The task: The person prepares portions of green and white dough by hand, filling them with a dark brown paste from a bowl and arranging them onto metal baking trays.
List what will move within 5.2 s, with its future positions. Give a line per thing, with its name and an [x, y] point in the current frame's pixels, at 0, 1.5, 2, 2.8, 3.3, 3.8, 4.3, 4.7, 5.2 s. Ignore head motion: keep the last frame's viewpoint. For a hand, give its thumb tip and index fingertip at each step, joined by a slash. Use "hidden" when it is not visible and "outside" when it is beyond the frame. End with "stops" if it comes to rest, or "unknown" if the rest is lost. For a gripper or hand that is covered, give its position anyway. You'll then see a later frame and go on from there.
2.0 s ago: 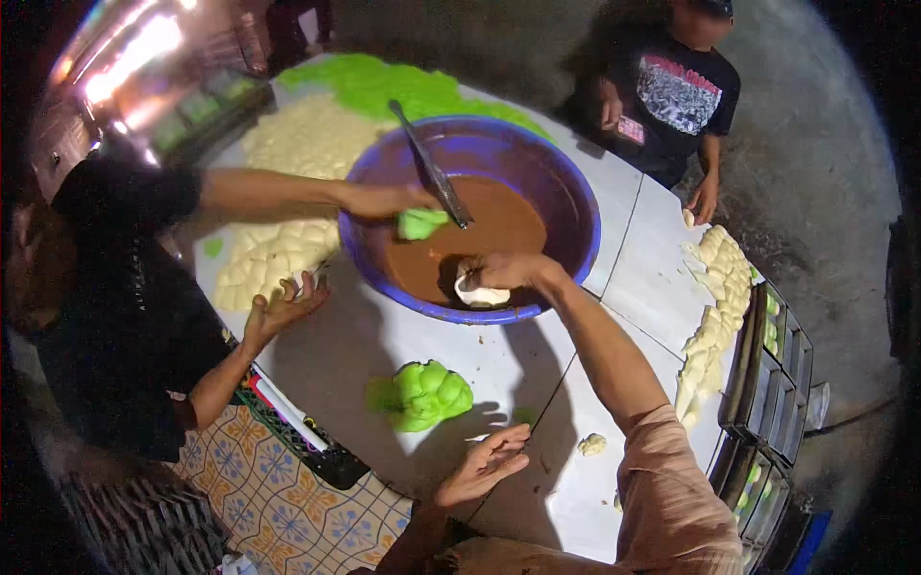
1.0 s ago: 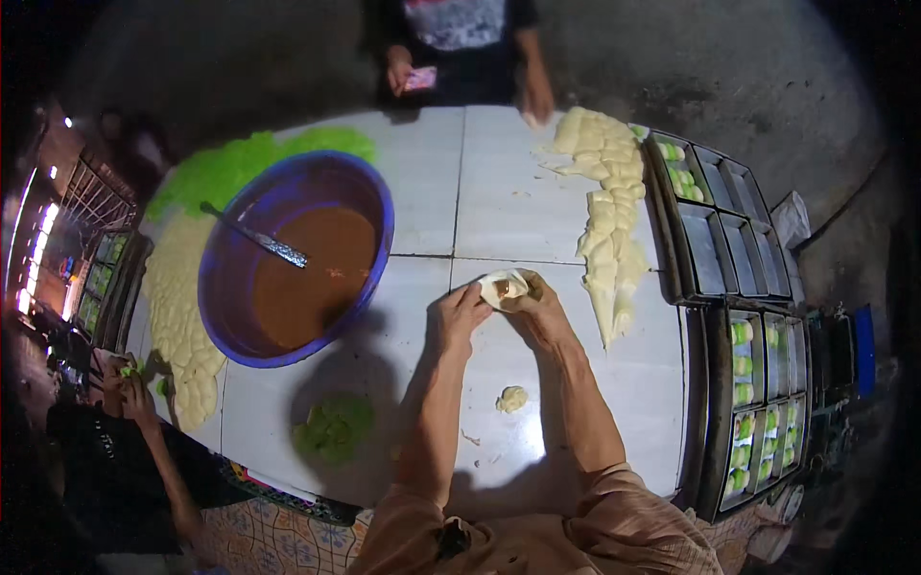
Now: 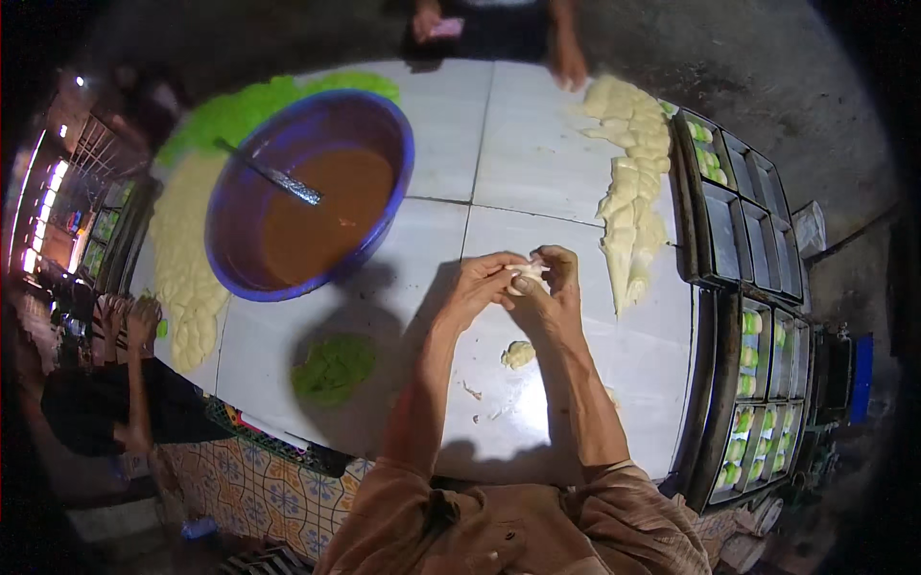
white dough portion: [527, 275] [527, 299] [527, 299] [527, 299] [527, 299] [527, 299] [527, 299] [527, 299] hidden
white dough portion: hidden [613, 397] [573, 400] [523, 392] [513, 392] [541, 398] [492, 363] [424, 352] [320, 248]
left hand: [519, 267]/[527, 257] [600, 406]/[597, 374] [565, 385]/[554, 356] [531, 399]/[522, 356] [510, 397]/[499, 348] [494, 390]/[485, 359] [491, 363]/[481, 332] [481, 354]/[427, 297] [396, 332]/[385, 309]
right hand: [524, 276]/[536, 261] [625, 377]/[622, 365] [577, 383]/[570, 373] [537, 378]/[531, 365] [513, 387]/[510, 373] [543, 380]/[535, 373] [503, 353]/[505, 340] [437, 338]/[439, 325] [322, 244]/[324, 238]

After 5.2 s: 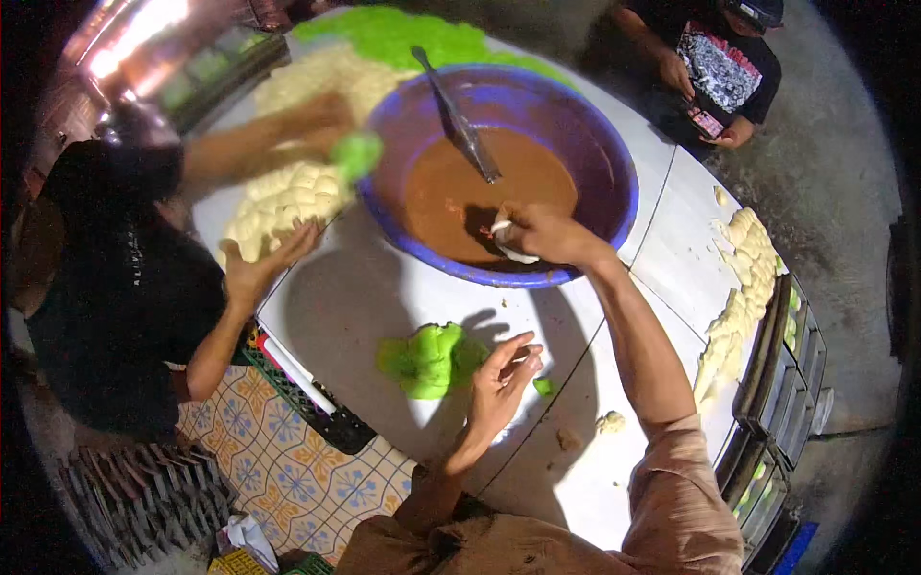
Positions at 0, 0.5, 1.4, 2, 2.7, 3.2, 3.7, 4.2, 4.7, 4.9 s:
white dough portion: [511, 240] [513, 239] [628, 355] [653, 398] [640, 377] stops
green dough portion: hidden hidden hidden hidden hidden hidden hidden hidden [402, 341] [408, 318]
left hand: [534, 359]/[528, 330] [528, 350]/[529, 331] [621, 356]/[615, 342] [639, 385]/[642, 376] [632, 376]/[626, 357] [612, 399]/[608, 368] [480, 405]/[475, 387] [419, 355]/[411, 340] [395, 354]/[380, 328] [415, 354]/[374, 320]
right hand: [500, 232]/[499, 225] [498, 232]/[501, 237] [615, 369]/[624, 355] [655, 397]/[656, 388] [676, 366]/[669, 359] [661, 370]/[665, 355] [604, 434]/[608, 422] [506, 364]/[504, 348] [401, 351]/[385, 320] [409, 335]/[397, 306]

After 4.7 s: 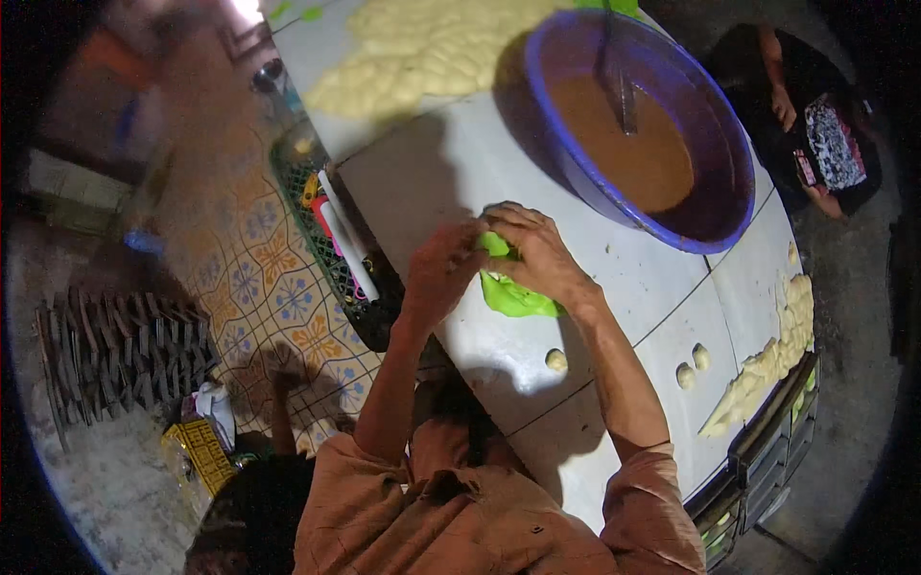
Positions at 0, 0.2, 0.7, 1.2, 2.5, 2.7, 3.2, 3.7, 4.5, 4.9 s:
green dough portion: [495, 246] [515, 224] [545, 253] [685, 304] [679, 245] [641, 181] [671, 198] [683, 318] [691, 382] [666, 402]
left hand: [481, 258]/[474, 225] [503, 265]/[471, 214] [540, 266]/[529, 251] [522, 278]/[519, 242] [650, 330]/[636, 265] [609, 313]/[610, 282] [620, 289]/[622, 269] [671, 315]/[669, 300] [692, 379]/[692, 368] [676, 394]/[677, 390]
right hand: [491, 256]/[487, 218] [511, 242]/[506, 208] [550, 262]/[545, 230] [703, 321]/[684, 268] [693, 219]/[681, 215] [639, 179]/[636, 173] [672, 165]/[656, 164] [675, 339]/[698, 306] [683, 392]/[692, 378] [673, 395]/[683, 392]

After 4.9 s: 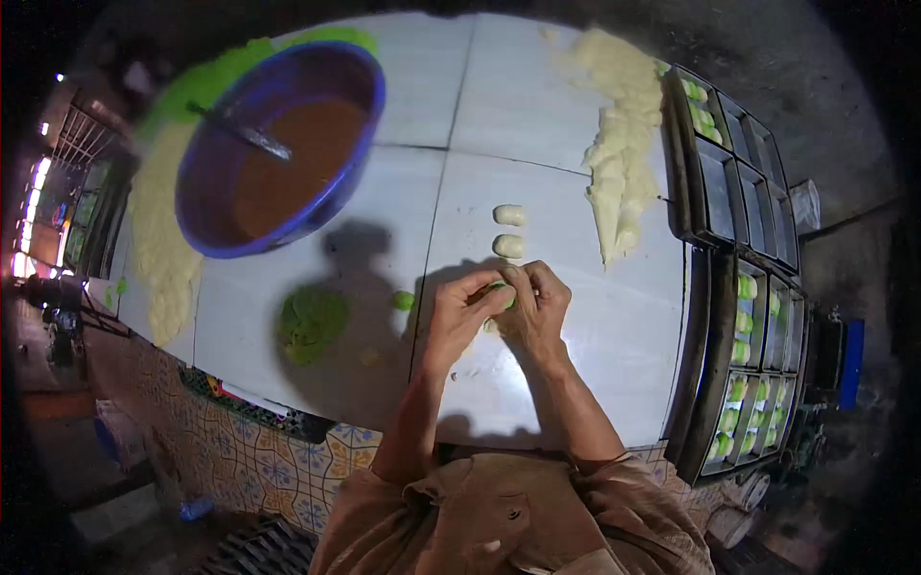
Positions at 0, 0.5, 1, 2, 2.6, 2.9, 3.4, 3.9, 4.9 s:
white dough portion: [509, 216] [507, 216] [510, 208] [724, 298] [761, 328] [766, 327] [760, 330] hidden hidden
white dough portion: [508, 246] [508, 246] [511, 244] [706, 320] [748, 323] [755, 328] [746, 329] [745, 337] [743, 353]
green dough portion: [502, 292] [528, 232] [505, 229] [707, 301] [749, 324] [754, 327] [748, 327] [752, 352] [750, 354]
green-white-green dough trio: hidden hidden hidden [770, 302] [770, 302] [770, 302] [770, 302] [770, 302] [760, 326]
left hand: [500, 277]/[506, 269] [511, 205]/[505, 190] [500, 249]/[480, 200] [688, 328]/[693, 257] [761, 320]/[764, 308] [758, 331]/[757, 322] [765, 317]/[767, 305] [755, 357]/[754, 344] [751, 335]/[756, 317]
right hand: [502, 280]/[509, 267] [542, 226]/[544, 219] [521, 206]/[525, 193] [713, 304]/[719, 292] [761, 328]/[765, 333] [760, 333]/[762, 327] [759, 334]/[763, 317] [757, 361]/[760, 346] [760, 336]/[768, 312]

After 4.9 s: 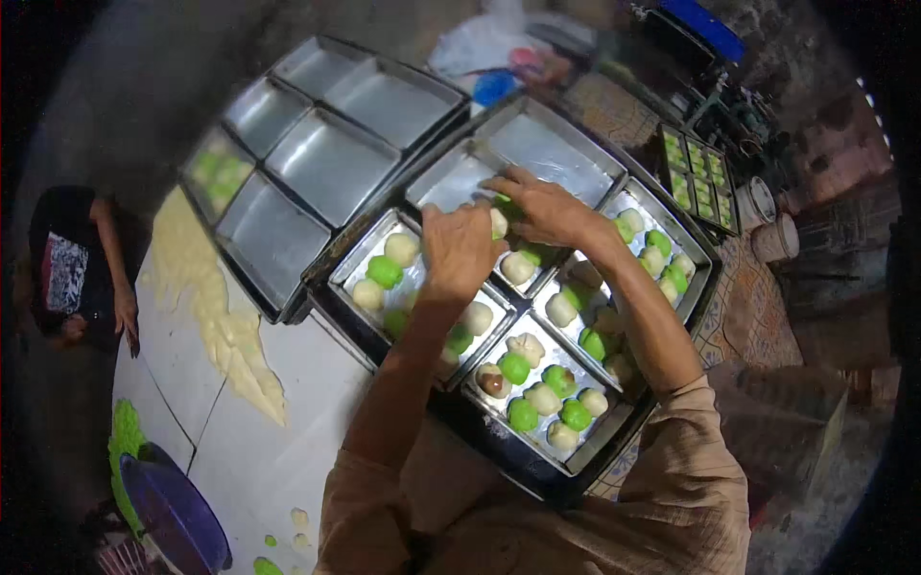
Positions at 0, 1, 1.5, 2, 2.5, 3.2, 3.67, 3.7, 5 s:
white dough portion: hidden [259, 311] [254, 302] [266, 330] [298, 337] [301, 338] [284, 373] [287, 378] [212, 516]
left hand: [506, 238]/[487, 213] [251, 370]/[240, 358] [250, 315]/[245, 298] [248, 315]/[248, 308] [277, 344]/[258, 309] [290, 342]/[296, 338] [275, 392]/[263, 360] [283, 401]/[272, 369] [260, 550]/[255, 540]
right hand: [519, 221]/[494, 187] [265, 318]/[261, 298] [247, 309]/[251, 285] [264, 333]/[270, 319] [302, 346]/[300, 323] [296, 348]/[298, 337] [282, 377]/[280, 347] [285, 383]/[283, 354] [210, 514]/[211, 509]

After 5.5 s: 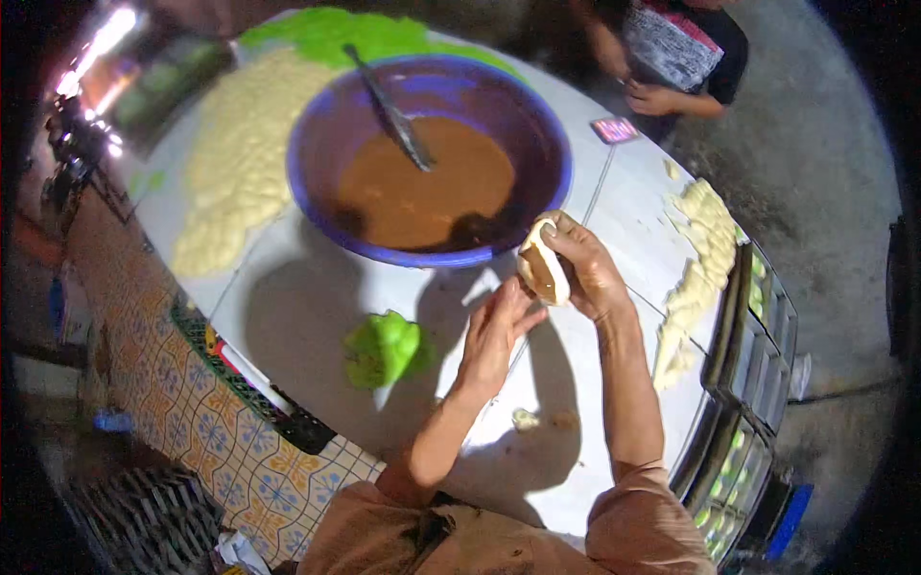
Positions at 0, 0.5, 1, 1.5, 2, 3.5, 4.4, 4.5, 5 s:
white dough portion: [543, 263] [611, 333] [626, 364] [608, 378] [592, 379] hidden hidden hidden hidden
white dough portion: hidden [688, 365] [688, 365] [688, 365] [696, 362] [697, 376] [691, 409] [686, 394] [542, 289]
left hand: [509, 279]/[531, 271] [608, 340]/[601, 322] [622, 358]/[624, 346] [602, 364]/[600, 361] [598, 383]/[607, 354] [676, 366]/[673, 363] [661, 392]/[660, 366] [662, 377]/[662, 344] [547, 342]/[531, 306]
right hand: [545, 222]/[537, 223] [608, 349]/[618, 328] [626, 373]/[630, 353] [615, 385]/[623, 364] [686, 363]/[689, 359] [684, 376]/[684, 367] [674, 398]/[680, 390] [665, 389]/[669, 381] [545, 261]/[539, 253]

